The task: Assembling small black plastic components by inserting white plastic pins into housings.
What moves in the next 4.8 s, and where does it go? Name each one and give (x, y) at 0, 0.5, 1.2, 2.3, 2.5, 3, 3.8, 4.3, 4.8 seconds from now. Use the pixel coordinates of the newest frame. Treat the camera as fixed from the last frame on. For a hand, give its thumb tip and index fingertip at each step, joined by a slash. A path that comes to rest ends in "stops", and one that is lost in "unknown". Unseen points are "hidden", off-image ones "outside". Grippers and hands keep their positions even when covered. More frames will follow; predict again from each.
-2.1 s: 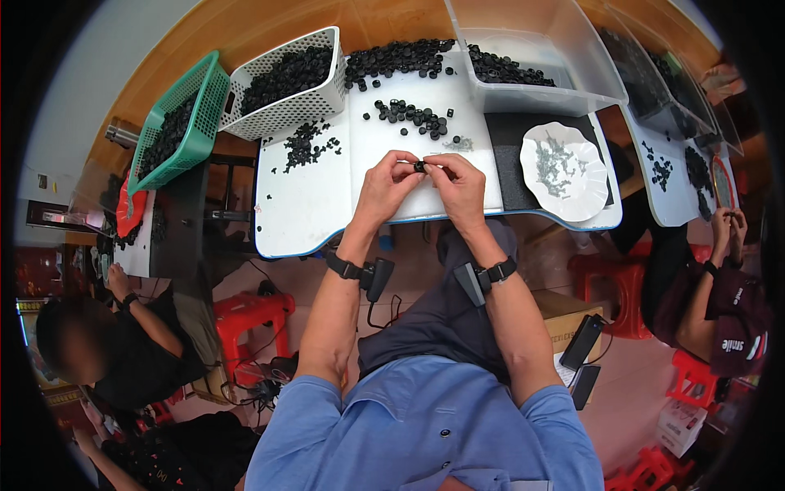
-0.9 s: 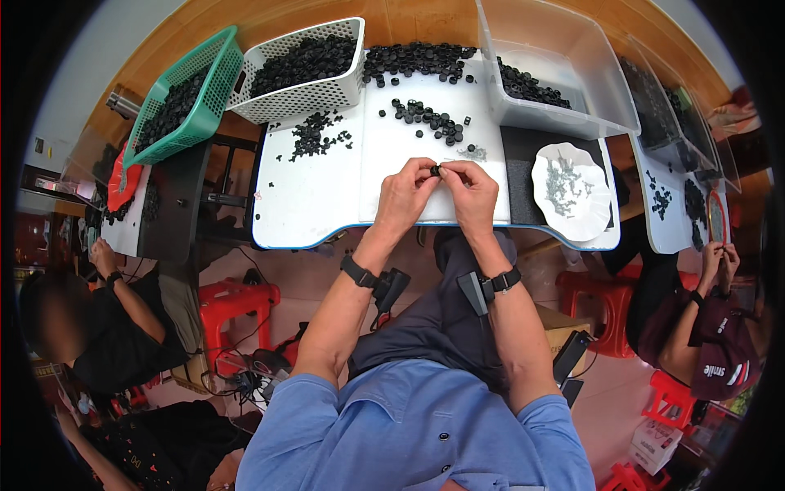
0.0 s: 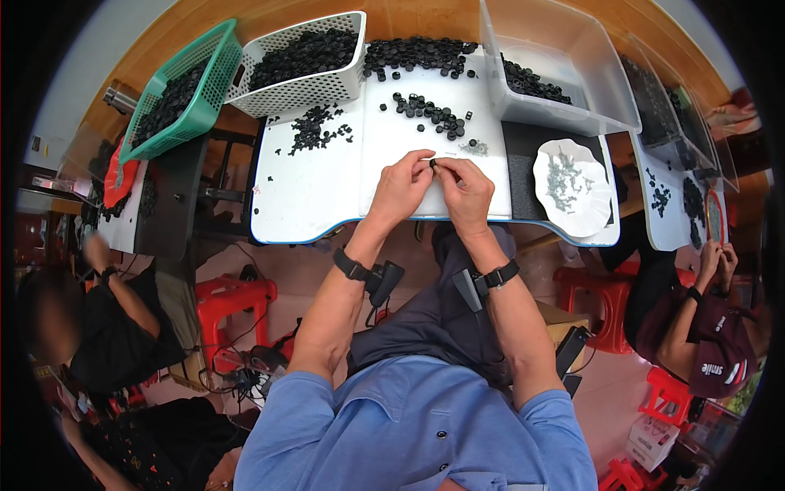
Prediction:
thin white plastic pin: hidden hidden (446, 161) (457, 148) (459, 146) (459, 149) (455, 155) (452, 151) (468, 188)
left hand: (431, 169)/(430, 156) (431, 165)/(432, 158) (431, 170)/(431, 161) (341, 68)/(334, 56) (352, 65)/(344, 47) (423, 134)/(421, 124) (442, 160)/(444, 150) (442, 159)/(443, 150) (440, 157)/(437, 147)
right hand: (441, 167)/(441, 161) (439, 169)/(438, 161) (449, 163)/(448, 157) (465, 153)/(467, 151) (468, 149)/(468, 146) (466, 153)/(465, 147) (461, 155)/(460, 150) (454, 156)/(454, 150) (459, 196)/(464, 184)

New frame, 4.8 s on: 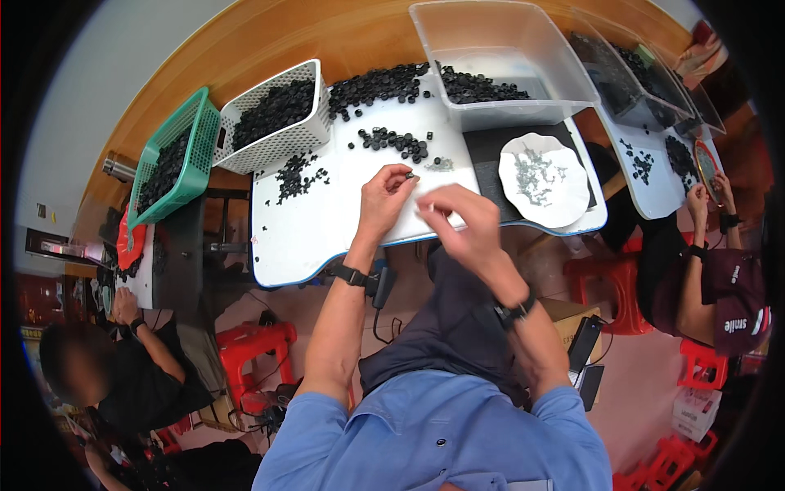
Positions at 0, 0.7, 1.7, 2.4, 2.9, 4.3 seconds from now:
small black plastic insert: (410, 176) (398, 172) (425, 183) (437, 182) stops
left hand: (414, 180)/(410, 172) (403, 179)/(403, 168) (425, 189)/(425, 178) (420, 159)/(411, 154) (402, 167)/(399, 161) (425, 191)/(420, 177)
right hand: (424, 215)/(425, 204) outside (431, 186)/(429, 180) (438, 185)/(439, 177) stops

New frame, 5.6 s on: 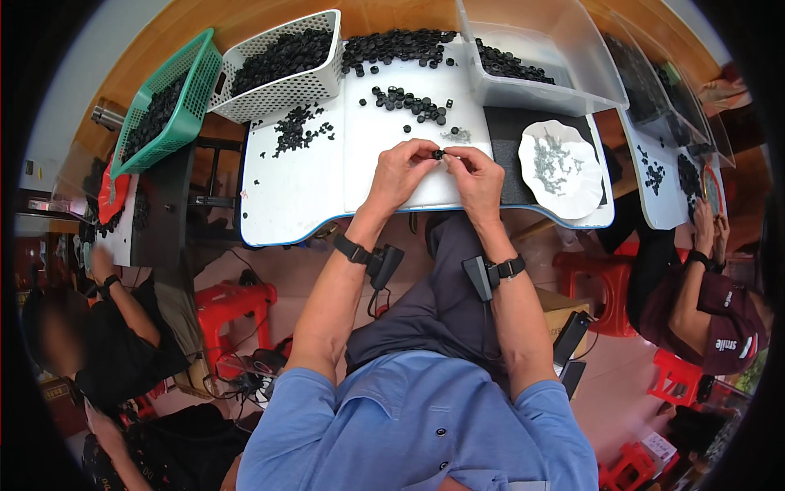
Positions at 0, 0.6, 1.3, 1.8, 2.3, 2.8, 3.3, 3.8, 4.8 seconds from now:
left hand: (434, 163)/(434, 147) (435, 163)/(433, 149) (434, 163)/(431, 151) (432, 159)/(433, 145) (433, 159)/(433, 149) (431, 156)/(429, 146) (327, 64)/(316, 46) (404, 136)/(398, 125) (430, 139)/(429, 135)
right hand: (447, 157)/(448, 150) (447, 157)/(448, 151) (446, 159)/(444, 153) (442, 160)/(440, 146) (445, 156)/(445, 151) (450, 153)/(451, 149) (451, 160)/(452, 156) (463, 152)/(464, 145) (463, 148)/(465, 140)

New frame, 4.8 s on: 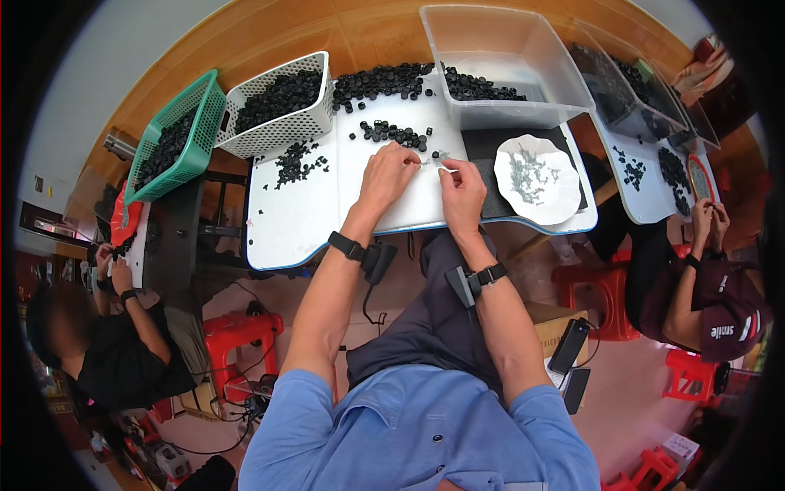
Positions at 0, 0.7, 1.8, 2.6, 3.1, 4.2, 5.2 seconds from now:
small black plastic insert: hidden hidden (415, 177) (421, 180) (419, 181) (429, 178) (431, 169)
left hand: (414, 166)/(414, 162) (424, 171)/(422, 167) (413, 184)/(410, 173) (420, 187)/(418, 174) (419, 186)/(416, 175) (426, 185)/(423, 172) (409, 172)/(411, 163)
right hand: (445, 171)/(446, 163) (437, 172)/(438, 170) (435, 178)/(438, 168) (429, 184)/(430, 174) (427, 179)/(429, 177) (434, 178)/(431, 172) (433, 174)/(433, 167)

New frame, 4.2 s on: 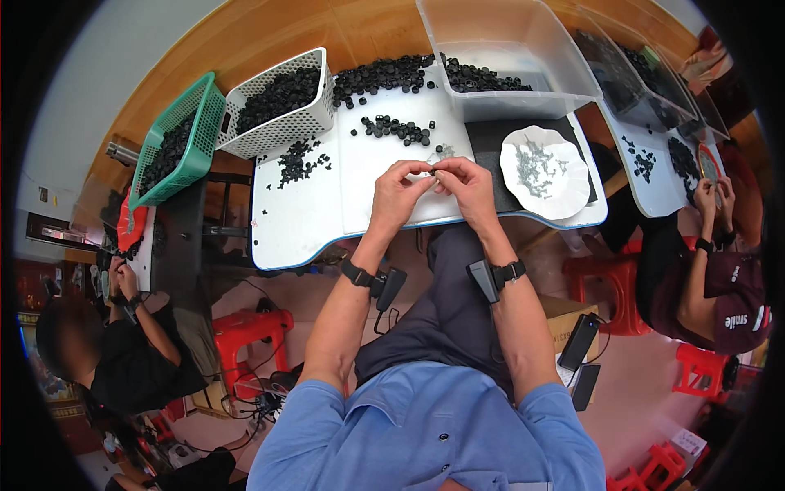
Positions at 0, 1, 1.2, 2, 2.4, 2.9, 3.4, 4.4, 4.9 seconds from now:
black cylindrical housing: hidden (415, 161) (421, 166) (423, 169) stops
left hand: (430, 179)/(427, 166) (413, 166)/(415, 157) (416, 172)/(420, 162) (421, 178)/(419, 165) stops

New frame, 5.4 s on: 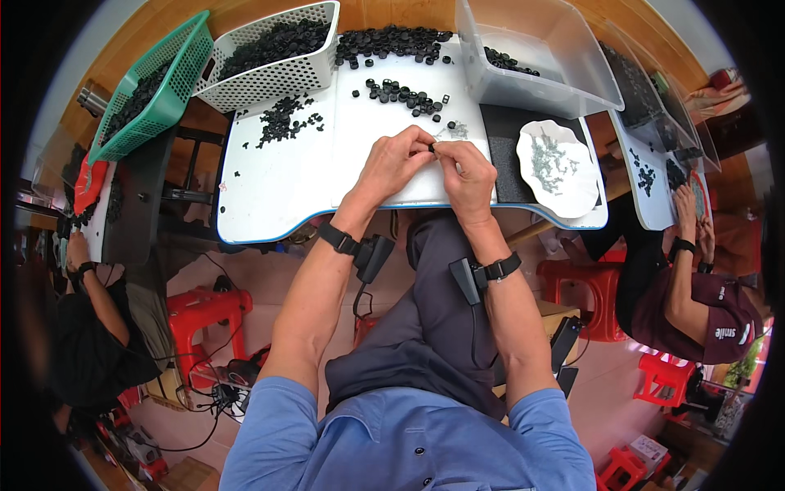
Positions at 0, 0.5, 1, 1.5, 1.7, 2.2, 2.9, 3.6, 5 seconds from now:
black cylindrical housing: (432, 147) (431, 142) (431, 138) (424, 135) (421, 134) (414, 131) hidden hidden hidden
thin white plastic pin: hidden hidden (461, 137) (436, 136) (438, 135) (436, 135) (440, 136) (444, 138) (436, 139)
left hand: (429, 153)/(427, 143) (430, 149)/(435, 141) (428, 144)/(430, 138) (411, 126)/(414, 120) (409, 124)/(410, 116) (422, 139)/(418, 127) (374, 79)/(374, 53) (435, 140)/(435, 133) (422, 145)/(423, 135)
right hand: (444, 151)/(440, 145) (443, 152)/(440, 137) (464, 142)/(470, 131) (444, 141)/(447, 139) (448, 139)/(450, 138) (446, 138)/(445, 134) (455, 137)/(457, 129) (451, 141)/(451, 136) (444, 142)/(442, 137)

